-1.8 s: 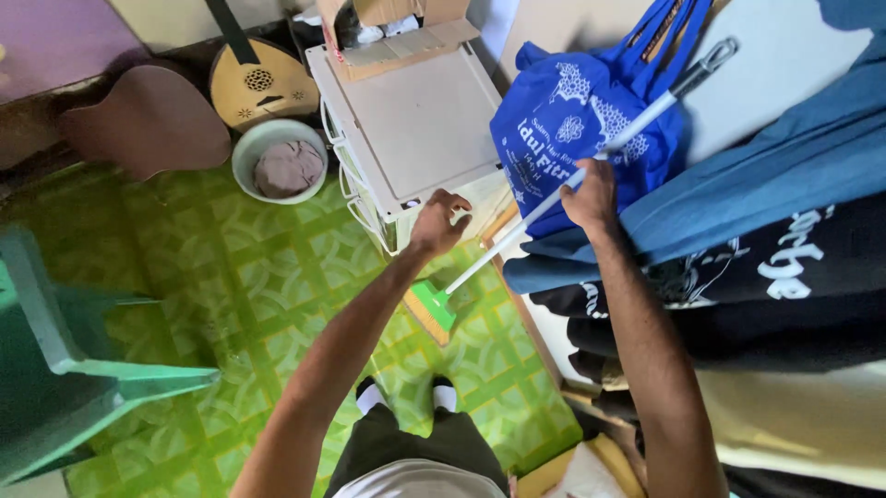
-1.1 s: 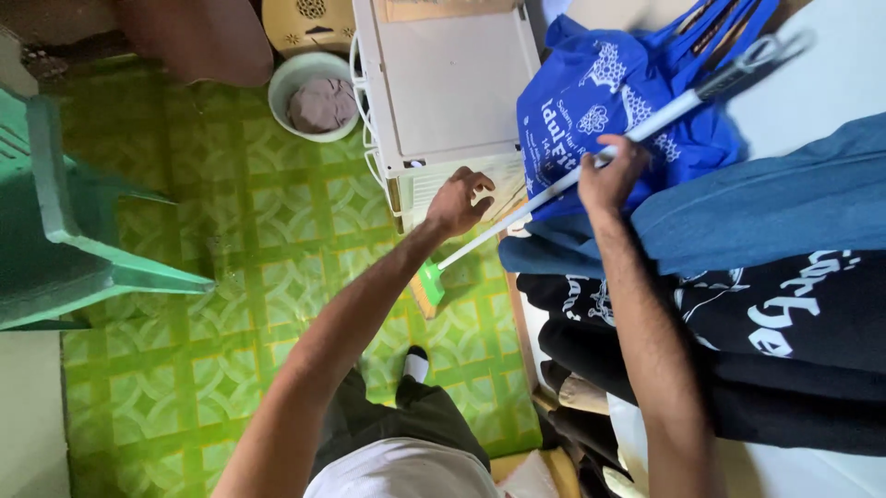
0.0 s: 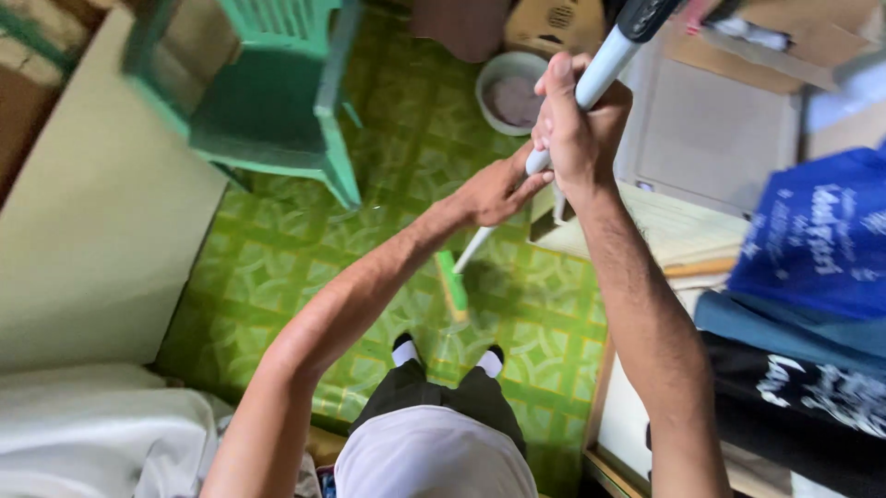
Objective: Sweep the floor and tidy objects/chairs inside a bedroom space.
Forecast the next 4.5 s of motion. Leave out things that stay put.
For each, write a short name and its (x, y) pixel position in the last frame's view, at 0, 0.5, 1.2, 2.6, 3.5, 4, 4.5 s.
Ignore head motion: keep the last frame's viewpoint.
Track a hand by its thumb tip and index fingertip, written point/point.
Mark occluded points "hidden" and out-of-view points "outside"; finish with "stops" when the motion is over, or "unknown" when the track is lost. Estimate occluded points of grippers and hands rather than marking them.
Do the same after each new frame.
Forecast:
green broom with white handle: (533, 165) (360, 179) (514, 195) (619, 251) (585, 122) (401, 40) (410, 44)
left hand: (547, 180)/(552, 143) (374, 195)/(366, 182) (528, 214)/(524, 202) (618, 263)/(626, 234) (580, 142)/(575, 125) (448, 62)/(449, 43) (453, 74)/(453, 65)
right hand: (555, 61)/(548, 96) (374, 121)/(385, 153) (541, 132)/(542, 169) (662, 199)/(656, 229) (642, 44)/(649, 86) outside/(493, 5) outside/(477, 21)

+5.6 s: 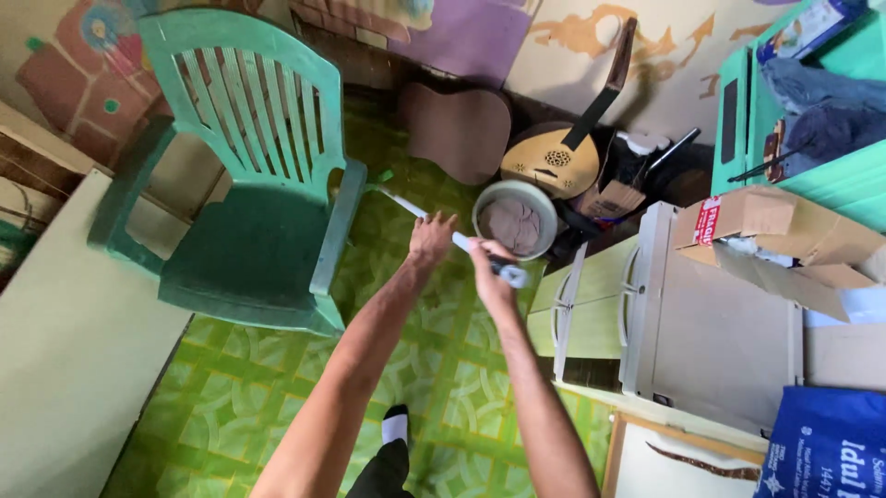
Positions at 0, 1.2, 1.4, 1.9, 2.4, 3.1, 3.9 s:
green broom with white handle: (454, 238) (514, 269) (499, 256) (509, 277) (565, 382) (633, 428) outside
left hand: (449, 233)/(455, 220) (566, 287)/(564, 275) (538, 278)/(540, 269) (534, 299)/(539, 291) (591, 412)/(594, 401) (646, 460)/(650, 445) outside
right hand: (473, 242)/(469, 245) (602, 293)/(596, 299) (568, 293)/(566, 294) (558, 315)/(560, 317) (638, 448)/(637, 448) outside outside

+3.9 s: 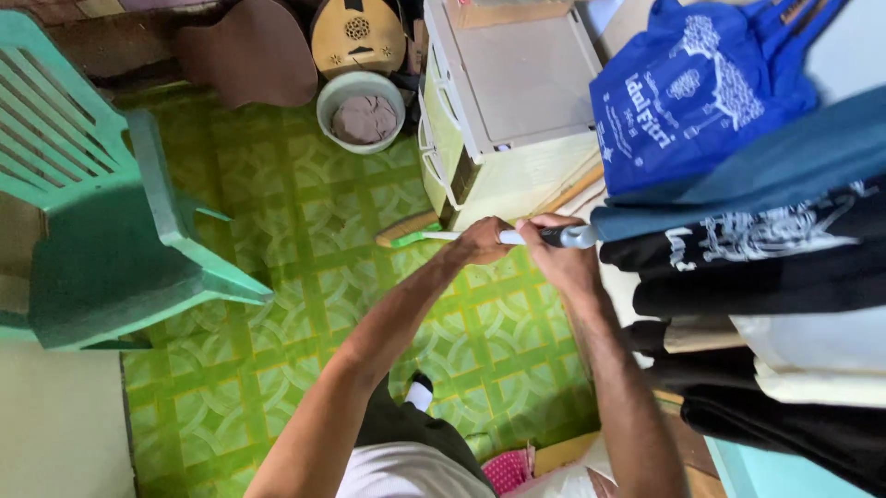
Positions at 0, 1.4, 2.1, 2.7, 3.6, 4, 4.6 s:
green broom with white handle: (454, 235) (125, 108) (148, 136) (182, 106) (138, 103) (182, 90) (244, 141)
left hand: (510, 245)/(509, 244) (215, 130)/(216, 126) (188, 153)/(188, 149) (265, 120)/(266, 122) (207, 124)/(205, 126) (259, 113)/(256, 118) (323, 145)/(320, 155)
right hand: (519, 223)/(526, 228) (124, 69)/(136, 69) (136, 121)/(138, 116) (212, 104)/(211, 98) (164, 102)/(162, 94) (208, 92)/(207, 86) (270, 128)/(271, 123)

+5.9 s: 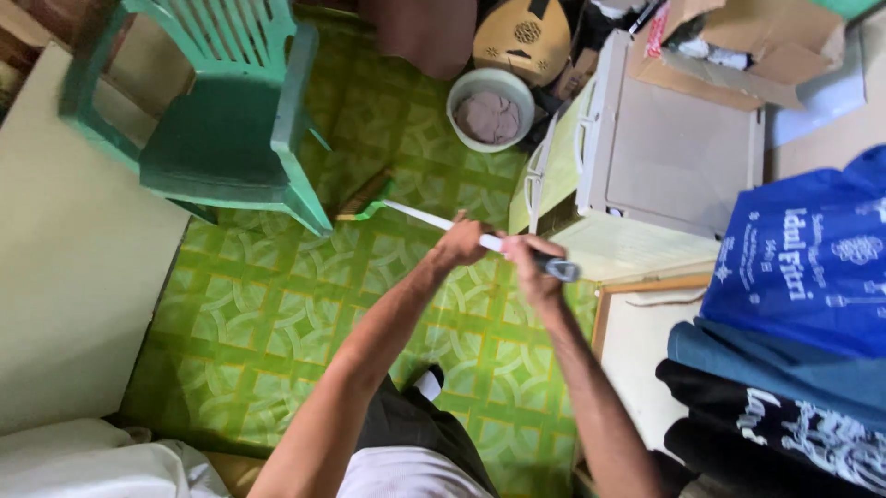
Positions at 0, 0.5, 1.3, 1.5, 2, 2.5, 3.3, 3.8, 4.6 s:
green broom with white handle: (447, 225) (579, 316) (491, 169) (478, 136) (565, 181) (677, 304) (505, 245) (610, 319) (774, 344)
left hand: (492, 245)/(496, 241) (634, 335)/(637, 333) (531, 210)/(542, 206) (504, 181)/(508, 180) (590, 229)/(587, 229) (680, 334)/(661, 331) (542, 256)/(553, 251) (662, 328)/(654, 326) (781, 355)/(769, 348)
right hand: (517, 239)/(506, 249) (695, 337)/(674, 346) (574, 208)/(566, 211) (531, 164)/(527, 166) (656, 189)/(646, 207) (771, 296)/(767, 323) (633, 230)/(628, 259) (775, 317)/(777, 354) outside

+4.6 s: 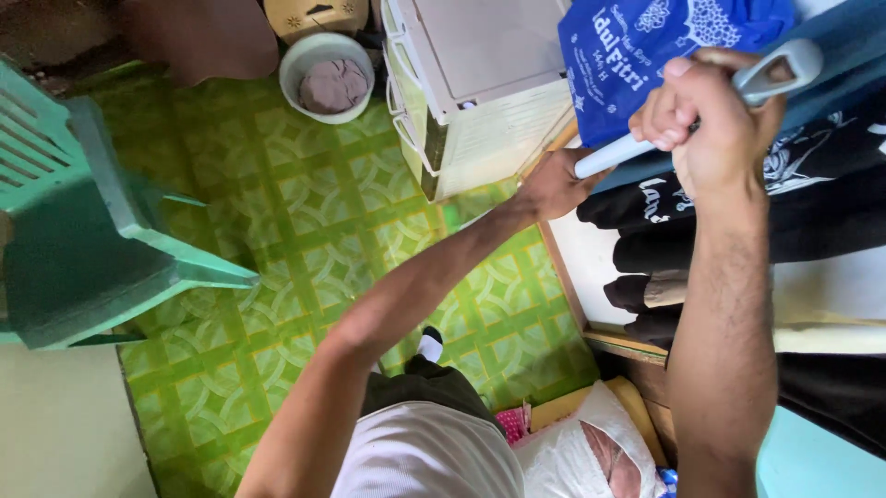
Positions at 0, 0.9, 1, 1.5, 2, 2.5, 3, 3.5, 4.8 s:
green broom with white handle: (584, 167) (340, 230) (356, 227) (439, 193) (314, 243) (242, 321) (425, 231) (511, 220) (585, 205)
left hand: (610, 171)/(604, 169) (369, 227)/(373, 222) (386, 225)/(391, 216) (465, 195)/(472, 187) (346, 235)/(338, 245) (305, 285)/(305, 279) (453, 227)/(450, 228) (529, 220)/(536, 210) (594, 211)/(591, 213)
right hand: (677, 65)/(698, 122) (341, 166)/(366, 185) (358, 163)/(384, 184) (442, 117)/(474, 147) (313, 153)/(344, 177) (276, 246)/(297, 265) (430, 182)/(449, 210) (484, 205)/(516, 220) (644, 114)/(646, 157)

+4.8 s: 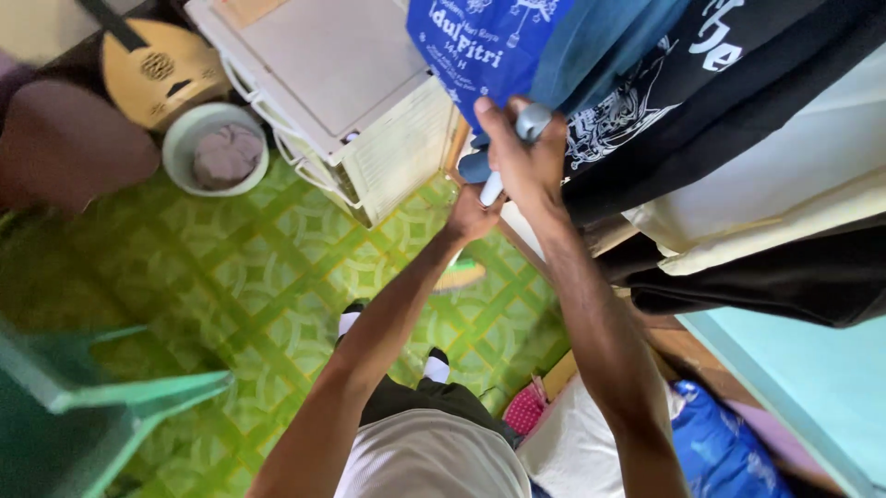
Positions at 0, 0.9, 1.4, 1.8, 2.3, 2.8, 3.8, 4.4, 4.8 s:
green broom with white handle: (489, 196) (528, 178) (498, 176) (450, 126) (454, 136) (459, 180) (408, 159) (404, 135) (412, 117)
left hand: (509, 191)/(509, 192) (567, 208)/(564, 221) (527, 163)/(539, 161) (492, 131)/(498, 114) (495, 145)/(508, 120) (499, 169)/(515, 151) (453, 170)/(467, 163) (453, 160)/(469, 142) (443, 163)/(460, 155)
right hand: (485, 100)/(508, 139) (506, 60)/(520, 90) (483, 96)/(499, 127) (431, 36)/(443, 70) outside/(450, 24) (447, 50)/(459, 87) outside/(402, 40) (400, 21)/(405, 61) (422, 3)/(421, 56)

